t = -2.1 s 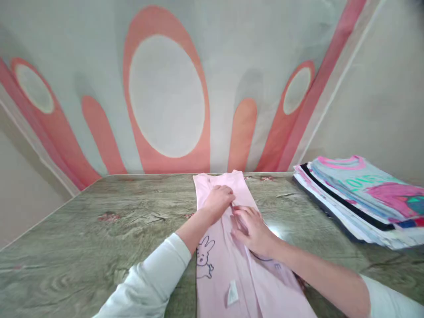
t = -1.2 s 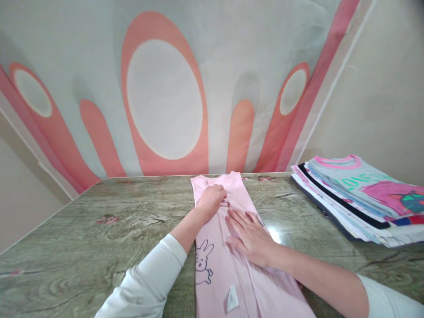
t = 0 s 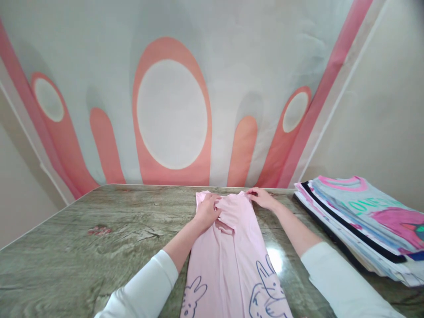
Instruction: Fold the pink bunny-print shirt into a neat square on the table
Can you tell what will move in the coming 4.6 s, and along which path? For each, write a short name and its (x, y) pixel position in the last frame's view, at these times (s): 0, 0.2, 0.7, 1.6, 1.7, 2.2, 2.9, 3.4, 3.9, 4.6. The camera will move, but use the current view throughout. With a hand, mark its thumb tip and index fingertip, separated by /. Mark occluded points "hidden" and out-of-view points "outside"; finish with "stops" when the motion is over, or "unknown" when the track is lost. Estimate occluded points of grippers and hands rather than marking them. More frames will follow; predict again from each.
pink bunny-print shirt: (229, 261) (229, 262) (229, 261) (230, 262) (231, 263) (231, 261) (231, 261) (232, 262) (234, 262) (256, 217)
left hand: (220, 210)/(222, 199) (220, 205)/(217, 196) (218, 198)/(223, 195) (223, 200)/(226, 198) (235, 206)/(238, 204) (247, 230)/(248, 215) (248, 231)/(248, 215) (194, 198)/(197, 193) (200, 197)/(201, 195) (186, 213)/(186, 212)
right hand: (249, 196)/(246, 195) (247, 196)/(247, 198) (247, 195)/(249, 199) (247, 194)/(251, 197) (250, 191)/(252, 192) (257, 205)/(250, 205) (248, 208)/(246, 197) (240, 215)/(239, 202) (211, 268)/(209, 236) (247, 218)/(236, 208)

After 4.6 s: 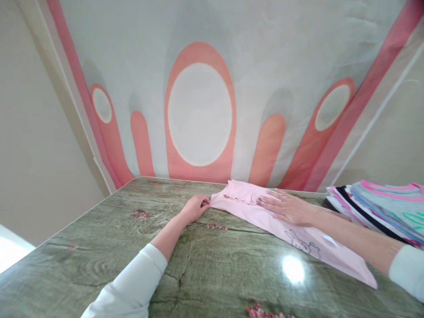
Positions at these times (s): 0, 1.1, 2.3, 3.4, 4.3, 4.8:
pink bunny-print shirt: (282, 216) (287, 241) (285, 237) stops
right hand: (272, 217)/(260, 205) (256, 263)/(247, 235) (224, 233)/(219, 224) (224, 232)/(219, 223) (222, 236)/(217, 224) (211, 225)/(209, 208)

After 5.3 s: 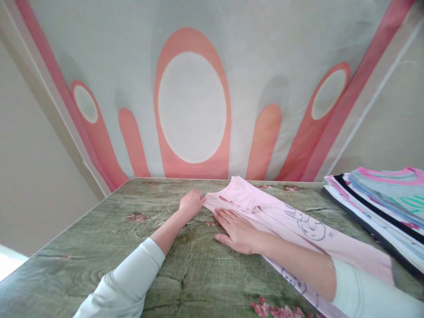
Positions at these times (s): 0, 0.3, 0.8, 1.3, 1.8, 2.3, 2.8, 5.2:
pink bunny-print shirt: (280, 230) (276, 231) (280, 235) (270, 245) (270, 243) (255, 243) (255, 248) (256, 238)
left hand: (205, 198)/(202, 201) (206, 196)/(202, 198) (231, 218)/(228, 200) (224, 204)/(228, 191) (253, 227)/(251, 211) (238, 214)/(238, 199) (258, 279)/(256, 248) outside/(294, 306)
right hand: (216, 238)/(214, 215) (243, 273)/(233, 240) (258, 264)/(249, 235) outside/(234, 265) (265, 217)/(259, 205) (264, 229)/(264, 214) (264, 228)/(265, 211) unknown

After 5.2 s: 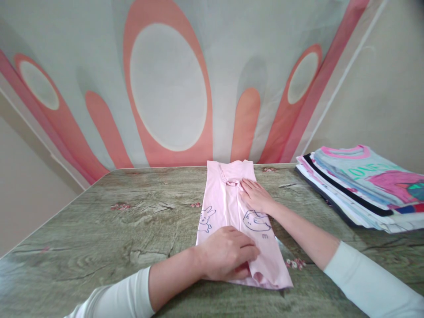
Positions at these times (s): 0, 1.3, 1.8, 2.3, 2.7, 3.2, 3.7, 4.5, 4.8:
left hand: (256, 275)/(259, 258) (255, 273)/(256, 270) (247, 277)/(262, 275) (251, 272)/(260, 275) (248, 270)/(253, 270) (254, 270)/(257, 272) (254, 273)/(257, 274) (253, 280)/(257, 276) (261, 284)/(256, 276)

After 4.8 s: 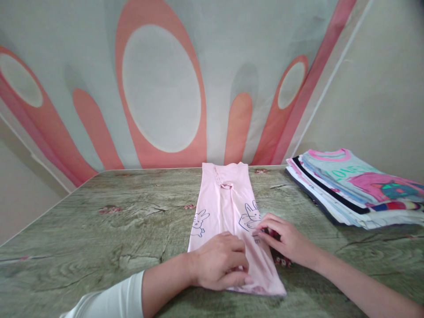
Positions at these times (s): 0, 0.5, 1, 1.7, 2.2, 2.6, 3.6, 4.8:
left hand: (251, 283)/(247, 275) (247, 261)/(238, 254) (247, 266)/(240, 255) (242, 237)/(236, 226) (244, 239)/(241, 223) (244, 224)/(239, 213) (245, 222)/(240, 203) (245, 222)/(241, 204)
right hand: (262, 233)/(257, 233) (265, 224)/(258, 221) (255, 209)/(245, 200) (246, 203)/(237, 196) (246, 194)/(239, 190) (244, 190)/(237, 186) (243, 175)/(240, 173) (250, 184)/(250, 176)

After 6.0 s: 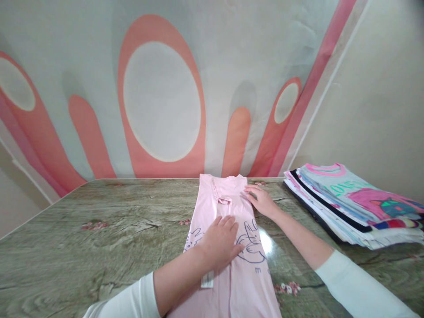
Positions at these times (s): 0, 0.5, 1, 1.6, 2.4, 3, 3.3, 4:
left hand: (245, 245)/(240, 226) (250, 254)/(243, 230) (253, 260)/(245, 233) (256, 267)/(249, 244) (215, 231)/(216, 213) (216, 233)/(216, 214) (195, 220)/(201, 209) (190, 283)/(203, 254)
right hand: (247, 195)/(243, 193) (236, 201)/(233, 191) (238, 184)/(240, 178) (233, 193)/(234, 186) (225, 204)/(225, 206) (221, 209)/(214, 208) (220, 214)/(213, 214) (221, 220)/(215, 225)

